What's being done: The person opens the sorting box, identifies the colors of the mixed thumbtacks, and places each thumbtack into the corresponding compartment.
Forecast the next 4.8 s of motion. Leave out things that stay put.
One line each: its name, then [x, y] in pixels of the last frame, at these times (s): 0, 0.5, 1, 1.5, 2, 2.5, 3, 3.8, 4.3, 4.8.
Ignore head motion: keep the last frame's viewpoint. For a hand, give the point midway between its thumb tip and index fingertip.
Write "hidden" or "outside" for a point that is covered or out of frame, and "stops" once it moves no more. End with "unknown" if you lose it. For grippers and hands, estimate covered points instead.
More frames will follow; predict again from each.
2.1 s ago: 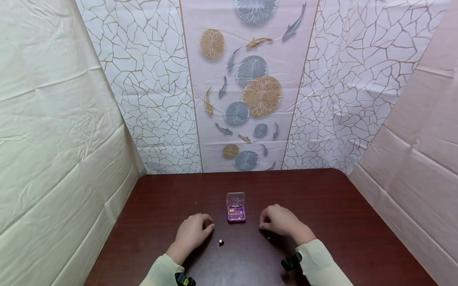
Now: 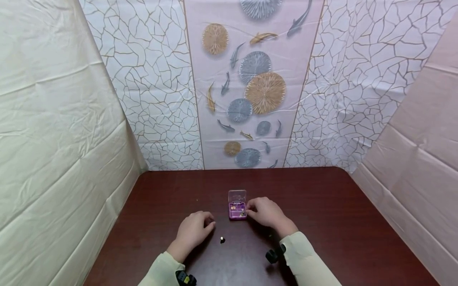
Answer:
yellow thumbtack: [270, 234] [270, 234] [270, 234] [269, 236] [259, 225] [247, 217] [243, 214] stops
left hand: [219, 221] [219, 221] [221, 222] [221, 223] [221, 222] [222, 223] [222, 222] [221, 223] [225, 229] [229, 238]
right hand: [250, 211] [261, 220] [272, 235] [275, 233] [265, 223] [252, 215] [249, 210] [248, 210] [255, 209] [258, 210]

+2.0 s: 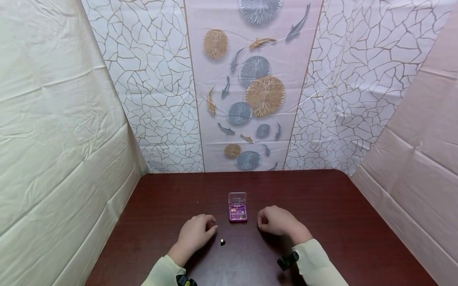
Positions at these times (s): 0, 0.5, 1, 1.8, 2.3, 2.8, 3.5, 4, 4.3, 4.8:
yellow thumbtack: [259, 227] [247, 219] [243, 215] stops
small metallic thumbtack: [222, 241] [222, 241] [222, 241] [222, 241] [222, 241] [222, 240] [222, 240] [221, 232] [225, 219] [231, 213]
left hand: [221, 224] [222, 224] [222, 224] [222, 225] [226, 231] [230, 240] [226, 238] [227, 229] [230, 218] [236, 211]
right hand: [265, 225] [252, 217] [249, 212] [248, 211] [255, 211] [258, 212] stops

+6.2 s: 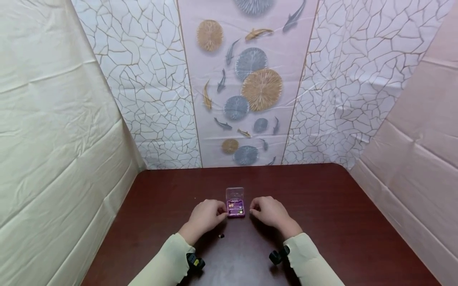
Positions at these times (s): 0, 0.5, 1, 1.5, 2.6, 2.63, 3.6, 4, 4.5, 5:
pale thumbtack: [220, 235] [222, 235] [223, 234] [224, 234] [224, 224] [224, 223] [232, 208] [232, 208] [231, 212] [231, 212]
left hand: [232, 213] [230, 232] [229, 233] [228, 233] [230, 220] [230, 220] [238, 205] [239, 205] [232, 210] [227, 231]

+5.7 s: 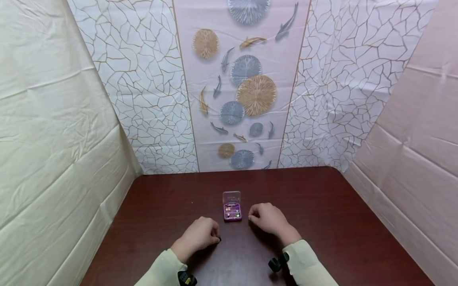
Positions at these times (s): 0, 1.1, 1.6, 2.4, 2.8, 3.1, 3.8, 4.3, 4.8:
gold thumbtack: [218, 238] [225, 213] stops
black thumbtack: [220, 240] [220, 240] [220, 240] [220, 240] [220, 240] [220, 239] [221, 237] [220, 235] [220, 224]
left hand: [223, 239] [231, 211] [235, 207] [234, 214] [229, 224] [229, 234] [226, 235] [226, 233] [227, 222]

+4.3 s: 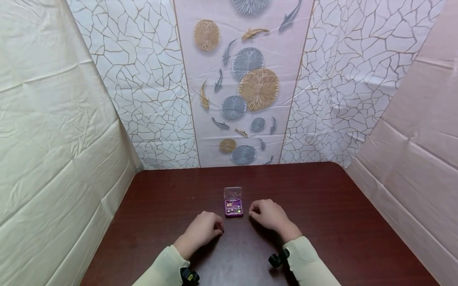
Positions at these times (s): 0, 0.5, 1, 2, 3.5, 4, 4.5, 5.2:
black thumbtack: [222, 232] [222, 221] [229, 209] [232, 208] hidden hidden hidden hidden
left hand: [227, 229] [229, 219] [232, 210] [236, 206] [232, 188] [231, 190] [230, 192] [229, 199]
right hand: [254, 213] [253, 213] [253, 214] [253, 213] [247, 212] stops

